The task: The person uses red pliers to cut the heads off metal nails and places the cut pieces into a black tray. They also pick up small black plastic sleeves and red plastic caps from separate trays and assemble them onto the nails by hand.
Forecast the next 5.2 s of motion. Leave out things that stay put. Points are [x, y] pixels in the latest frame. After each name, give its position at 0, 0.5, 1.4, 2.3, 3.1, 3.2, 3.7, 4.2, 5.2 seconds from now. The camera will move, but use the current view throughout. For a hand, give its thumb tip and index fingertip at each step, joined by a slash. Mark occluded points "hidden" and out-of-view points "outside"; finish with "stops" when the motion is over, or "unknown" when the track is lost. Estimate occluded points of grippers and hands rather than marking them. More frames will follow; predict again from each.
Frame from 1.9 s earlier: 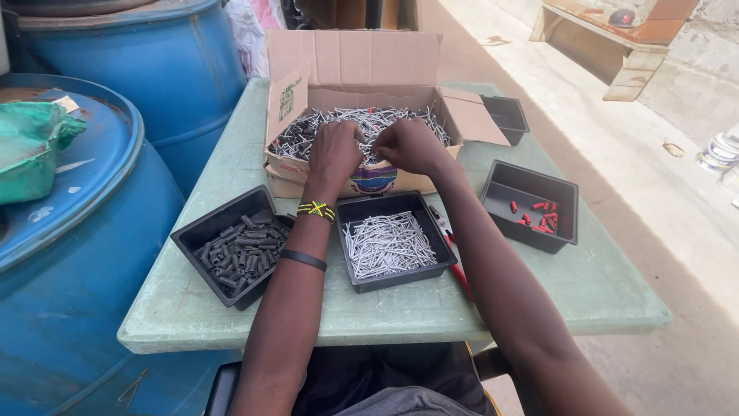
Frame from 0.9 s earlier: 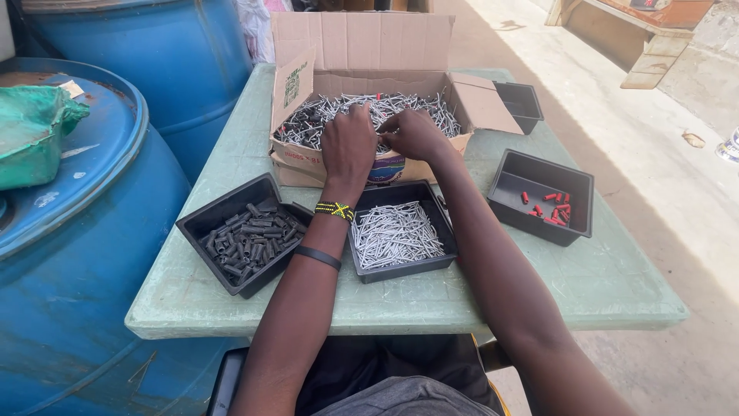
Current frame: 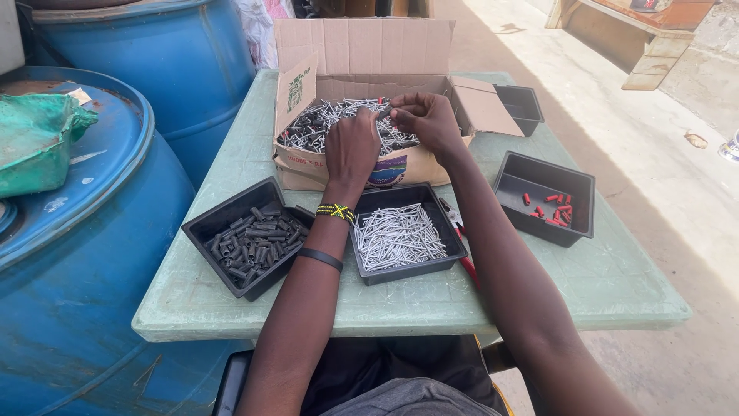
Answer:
small red plastic cap: hidden hidden hidden hidden [374, 141] [370, 135] [546, 130] hidden hidden
left hand: [373, 111]/[368, 126] [385, 113]/[383, 113] [378, 125]/[373, 140] [365, 138]/[366, 129] [353, 136]/[359, 132] [353, 136]/[360, 132] [348, 139]/[356, 134] [355, 135]/[362, 133] [360, 134]/[365, 132]
right hand: [389, 113]/[391, 103] [400, 100]/[398, 91] [369, 104]/[365, 94] [377, 140]/[372, 144] [377, 140]/[376, 140] [379, 131]/[381, 129] [537, 136]/[529, 130] [446, 84]/[431, 93] [394, 132]/[399, 100]

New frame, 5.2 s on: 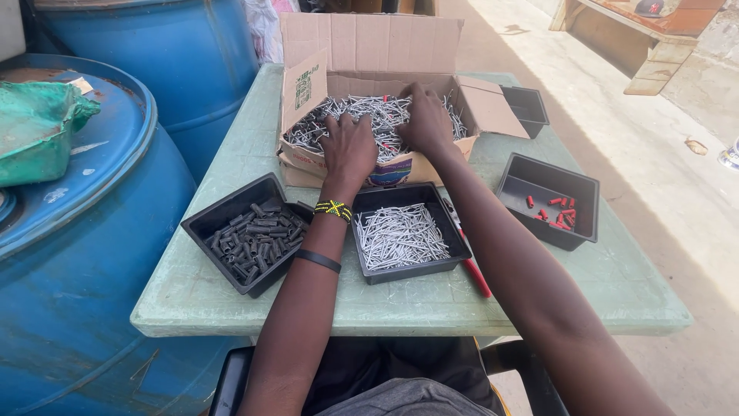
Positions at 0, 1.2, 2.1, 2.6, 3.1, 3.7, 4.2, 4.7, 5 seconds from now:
small red plastic cap: hidden hidden hidden [427, 93] [565, 126] hidden hidden hidden hidden
left hand: [364, 132]/[369, 129] [363, 136]/[363, 141] [367, 141]/[365, 140] [361, 136]/[367, 139] [365, 142]/[377, 140] [371, 143]/[382, 141] [378, 140]/[383, 145] [359, 115]/[363, 114] [360, 115]/[363, 102]
right hand: [398, 131]/[404, 98] [394, 141]/[391, 136] [387, 145]/[383, 143] [434, 87]/[422, 98] [558, 124]/[559, 121] [488, 105]/[485, 101] [413, 150]/[402, 145] [424, 117]/[421, 113] [430, 119]/[419, 99]

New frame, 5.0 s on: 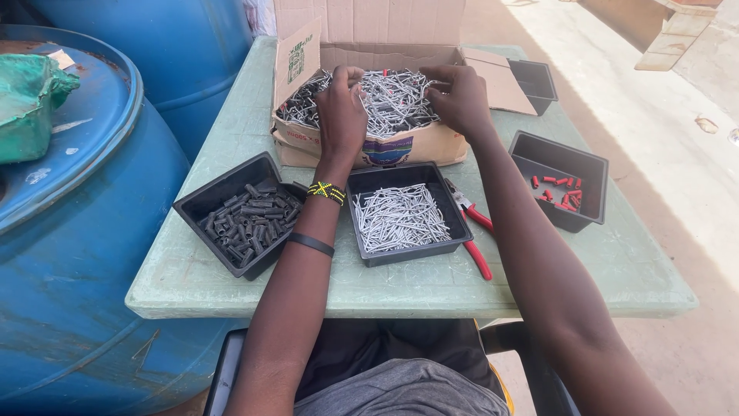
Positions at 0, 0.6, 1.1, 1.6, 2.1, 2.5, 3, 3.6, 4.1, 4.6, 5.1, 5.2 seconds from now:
bunch of metal nails: hidden hidden hidden hidden hidden hidden hidden [423, 66] [419, 35] [422, 64] [422, 50] [421, 49]
left hand: [357, 88]/[360, 73] [343, 110]/[352, 73] [326, 97]/[334, 66] [329, 98]/[335, 64] [340, 100]/[344, 70] [336, 98]/[345, 74] [335, 98]/[345, 76] [332, 96]/[341, 74] [333, 98]/[343, 73] [339, 91]/[351, 76] [393, 103]/[386, 110] [393, 106]/[387, 108]
right hand: [431, 92]/[419, 70] [392, 137]/[367, 118] [370, 125]/[376, 109] [400, 84]/[404, 58] [369, 138]/[355, 95] [378, 132]/[366, 110] [379, 130]/[370, 96] [426, 75]/[430, 66] [421, 48]/[427, 39] [415, 57]/[403, 48] [410, 62]/[401, 60] [407, 64]/[399, 62]

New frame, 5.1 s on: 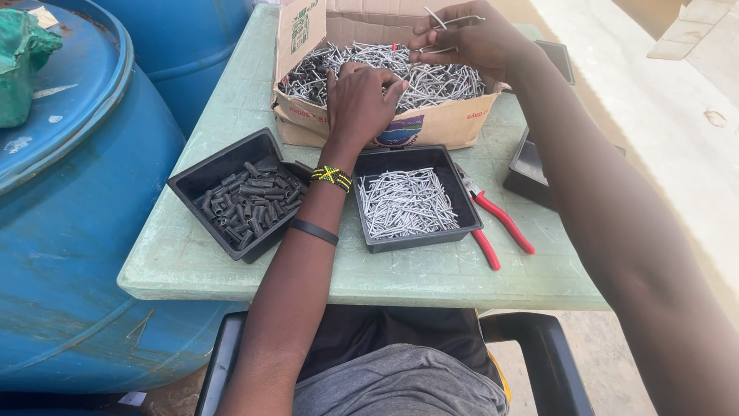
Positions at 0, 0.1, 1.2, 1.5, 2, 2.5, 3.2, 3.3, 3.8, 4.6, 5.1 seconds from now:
red-handled pliers: [476, 198] [476, 198] [476, 198] [476, 198] [476, 198] [476, 198] [533, 150] [528, 143] [487, 150] [442, 177] [427, 181]
silver metal nail: hidden hidden hidden hidden hidden hidden hidden hidden [399, 89] [410, 139] [412, 141]
left hand: [407, 84]/[399, 91] [406, 87]/[399, 89] [395, 86]/[400, 76] [406, 73]/[400, 64] [388, 67]/[388, 67] [387, 68]/[385, 74] [385, 68]/[384, 72] [386, 64]/[383, 67] [401, 98]/[394, 104] [384, 143]/[387, 153] [388, 149]/[387, 152]
right hand: [428, 40]/[418, 37] [424, 41]/[416, 39] [423, 69]/[413, 62] [439, 45]/[419, 39] [512, 152]/[504, 149] [468, 248]/[495, 202] [533, 180]/[542, 191] [549, 169]/[515, 179] [525, 177]/[483, 146] [472, 205]/[436, 178] [453, 198]/[421, 186]

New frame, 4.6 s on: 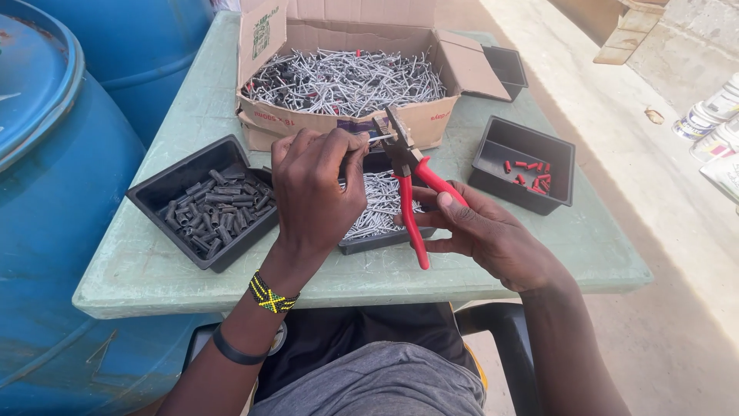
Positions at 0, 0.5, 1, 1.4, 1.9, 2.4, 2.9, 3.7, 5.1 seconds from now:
red-handled pliers: [412, 173] [399, 178] [403, 175] [414, 168] [414, 173] [408, 181] [415, 184] [415, 182] [424, 184]
silver metal nail: [380, 138] [382, 140] [382, 141] [399, 138] [403, 139] [409, 143] [417, 138] [401, 142] [396, 127]
left hand: [355, 143]/[359, 152] [359, 150]/[359, 152] [360, 153]/[358, 151] [383, 144]/[381, 142] [390, 138]/[381, 147] [393, 142]/[386, 146] [398, 140]/[396, 141] [394, 141]/[389, 144] [383, 124]/[385, 134]
right hand: [442, 198]/[408, 175] [424, 193]/[394, 184] [425, 186]/[396, 182] [436, 176]/[430, 206] [411, 203]/[406, 188] [409, 186]/[376, 202] [404, 191]/[387, 215] [405, 197]/[373, 199] [426, 192]/[389, 207]

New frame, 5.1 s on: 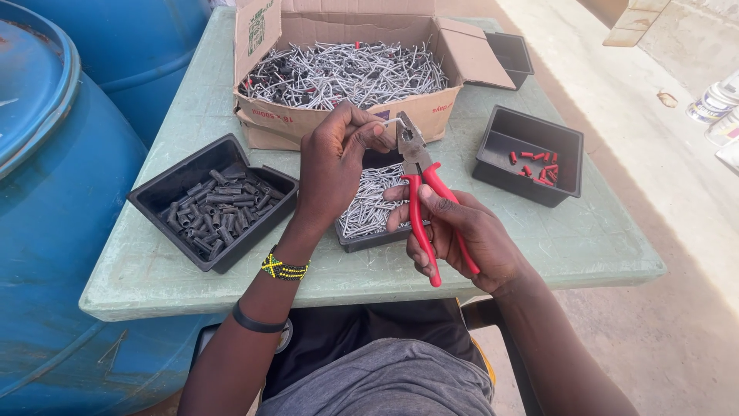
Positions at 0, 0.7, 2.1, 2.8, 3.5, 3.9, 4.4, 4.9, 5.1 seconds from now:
red-handled pliers: [423, 180] [431, 182] [454, 167] [448, 171] [443, 176] [442, 178] [436, 181] [437, 182] [425, 188]
silver metal nail: hidden hidden hidden hidden hidden hidden [368, 26] [397, 97] [382, 123]
left hand: [379, 119]/[382, 130] [376, 137]/[381, 141] [293, 77]/[308, 86] [310, 53]/[312, 42] [377, 86]/[373, 84] [356, 72]/[370, 61] [348, 32]/[356, 17] [378, 97]/[386, 91] [365, 125]/[368, 115]
right hand: [425, 188]/[388, 204] [432, 197]/[402, 197] [464, 171]/[413, 171] [456, 174]/[407, 174] [449, 179]/[402, 180] [451, 184]/[405, 184] [443, 185]/[397, 188] [443, 185]/[396, 184] [430, 192]/[387, 194]

